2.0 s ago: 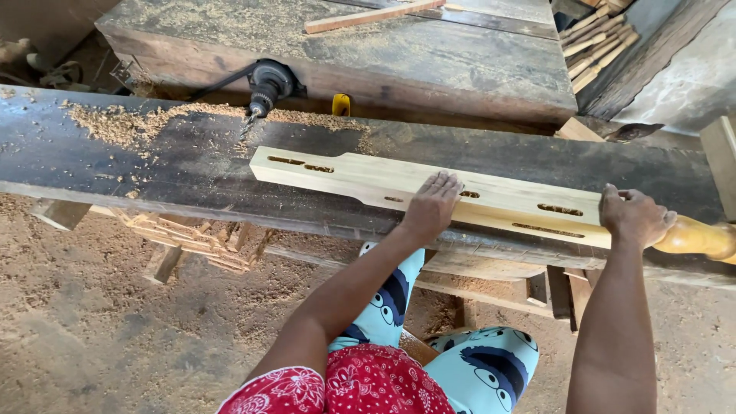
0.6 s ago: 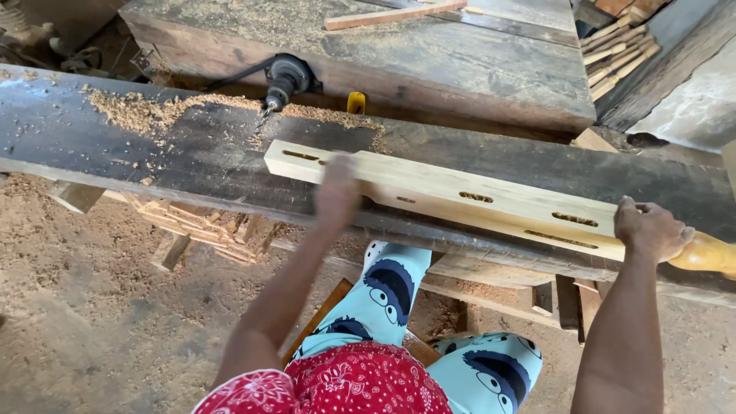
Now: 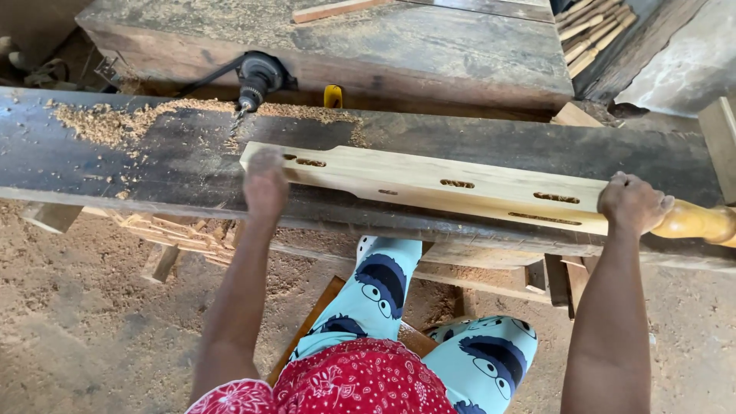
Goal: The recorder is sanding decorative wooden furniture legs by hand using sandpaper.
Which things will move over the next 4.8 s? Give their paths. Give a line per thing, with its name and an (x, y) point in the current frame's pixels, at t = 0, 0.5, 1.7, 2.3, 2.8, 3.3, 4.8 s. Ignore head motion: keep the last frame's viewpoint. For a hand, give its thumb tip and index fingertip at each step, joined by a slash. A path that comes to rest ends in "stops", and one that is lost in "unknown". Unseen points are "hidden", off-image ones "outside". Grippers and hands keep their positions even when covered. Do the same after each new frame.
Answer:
long slotted wooden furniture leg with turned end: (466, 191) (469, 192) (456, 199) (464, 215) (452, 214) (439, 221) (447, 215)
small folded piece of sandpaper: hidden hidden (351, 160) (348, 166) (336, 165) (324, 171) (332, 168)
left hand: (277, 162)/(277, 149) (493, 188)/(495, 175) (349, 169)/(345, 154) (346, 174)/(343, 165) (332, 175)/(329, 167) (322, 177)/(318, 171) (332, 176)/(324, 174)
right hand: (621, 172)/(617, 197) (628, 175)/(625, 192) (430, 204)/(457, 175) (628, 224)/(651, 223) outside outside (461, 192)/(472, 173)

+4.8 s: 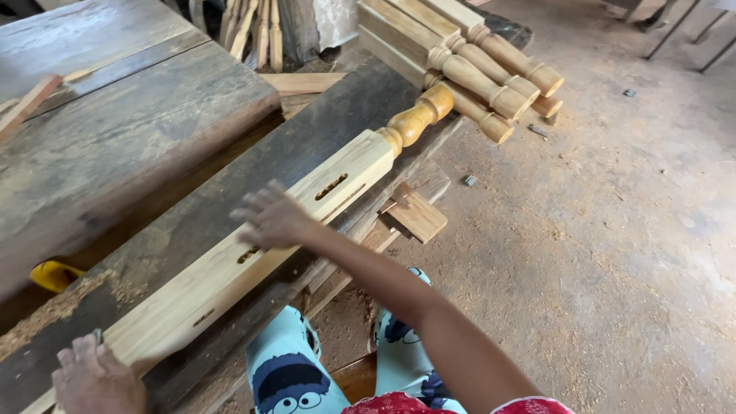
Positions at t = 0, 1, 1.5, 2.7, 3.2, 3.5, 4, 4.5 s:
small folded piece of sandpaper: (97, 337) (100, 346) hidden (217, 243) stops
left hand: (104, 344)/(95, 351) (112, 353)/(89, 343) (313, 208)/(305, 194) (218, 251)/(208, 236) (223, 249)/(210, 235) (224, 247)/(211, 234) (223, 248)/(209, 237) (219, 248)/(206, 236)
right hand: (234, 239)/(233, 212) (347, 134)/(356, 119) (351, 126)/(357, 119) (398, 115)/(392, 115) (381, 130)/(381, 129) (368, 128)/(377, 133) (363, 123)/(375, 136) (331, 139)/(356, 117)

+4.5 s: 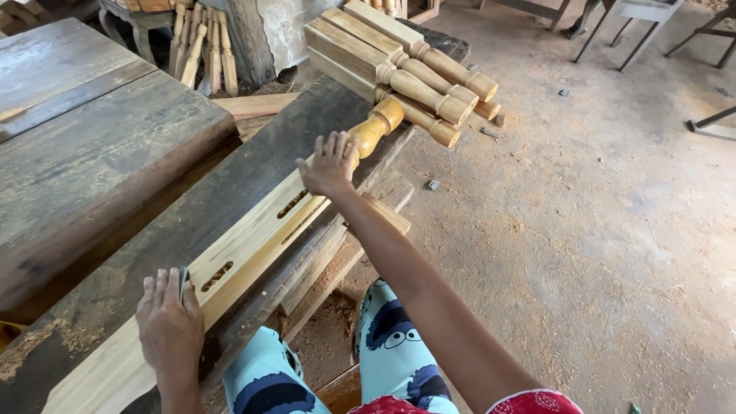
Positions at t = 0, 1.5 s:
small folded piece of sandpaper: (183, 281) (307, 177)
left hand: (188, 284)/(172, 273) (309, 185)/(298, 171)
right hand: (297, 158)/(320, 133) (312, 124)/(320, 113)

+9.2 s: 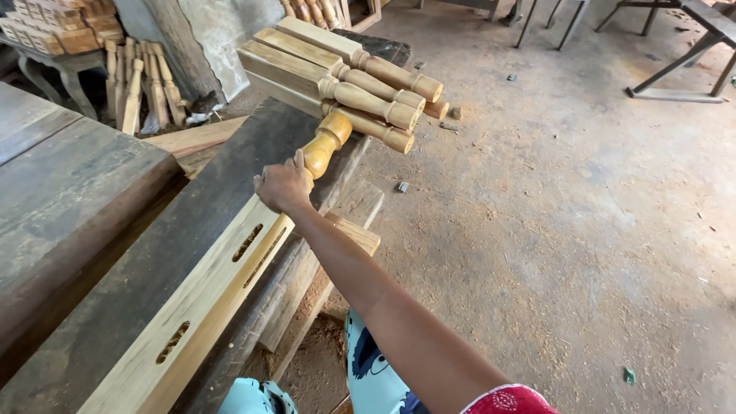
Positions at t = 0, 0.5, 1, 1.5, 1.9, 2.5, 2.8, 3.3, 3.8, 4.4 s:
long slotted wooden furniture leg with turned end: (185, 338) (181, 339) (187, 331) (178, 308) (189, 292) (189, 299) (180, 297) stops
small folded piece of sandpaper: hidden hidden (107, 405) (77, 411) outside outside outside hidden hidden (58, 382)
right hand: (254, 178)/(269, 184) (255, 176)/(268, 182) (253, 178)/(268, 183) (238, 177)/(258, 177) (240, 178)/(255, 185) (235, 177)/(249, 188) (225, 177)/(240, 192) (231, 180)/(243, 187) (235, 175)/(252, 184) (233, 178)/(249, 187)

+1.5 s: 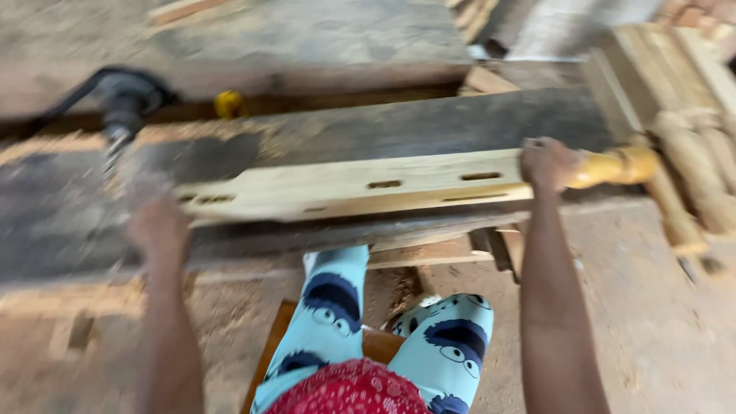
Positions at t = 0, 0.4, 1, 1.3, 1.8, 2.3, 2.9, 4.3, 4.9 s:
small folded piece of sandpaper: (327, 198) (316, 186) (303, 188) (296, 188) hidden hidden (332, 172) hidden hidden
left hand: (201, 213)/(172, 215) (319, 195)/(312, 177) (211, 215)/(203, 190) (287, 200)/(288, 186) (207, 211)/(191, 186) (230, 210)/(222, 186) (329, 178)/(323, 165) (318, 188)/(317, 173) (187, 223)/(178, 196)
right hand: (530, 140)/(538, 153) (519, 140)/(522, 155) (519, 137)/(520, 154) (517, 131)/(514, 151) (518, 137)/(519, 150) (519, 135)/(522, 153) stops

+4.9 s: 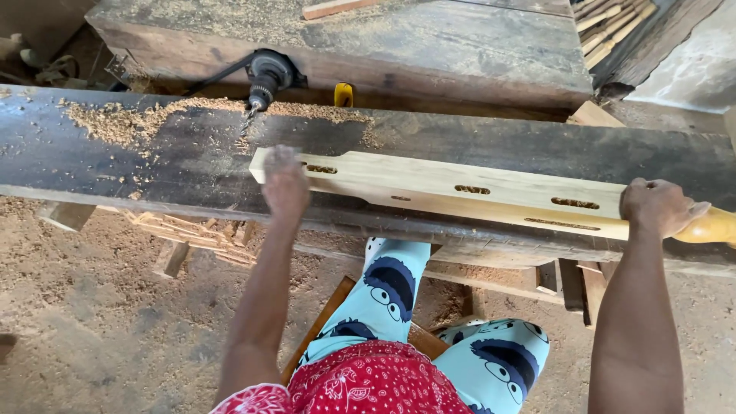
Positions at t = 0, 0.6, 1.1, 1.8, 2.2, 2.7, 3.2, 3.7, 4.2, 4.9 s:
long slotted wooden furniture leg with turned end: (480, 197) (487, 197) (488, 196) (485, 204) (486, 209) (486, 216) (482, 211) (482, 206) (474, 206) (477, 201)
small folded piece of sandpaper: hidden hidden hidden (357, 142) (341, 152) (318, 181) (332, 165) (312, 166) (343, 177) (341, 177)
left hand: (298, 172)/(298, 147) (427, 184)/(433, 169) (382, 175)/(389, 157) (353, 152)/(350, 143) (339, 160)/(338, 146) (317, 189)/(319, 167) (331, 176)/(329, 161) (314, 175)/(309, 162) (343, 187)/(336, 173) (333, 189)/(333, 173)
right hand: (641, 182)/(640, 204) (649, 182)/(645, 197) (653, 181)/(643, 201) (643, 182)/(644, 197) (660, 192)/(652, 204) (682, 220)/(656, 222) (676, 236)/(663, 223) (644, 197)/(658, 201) (631, 196)/(645, 220) (635, 198)/(632, 216)

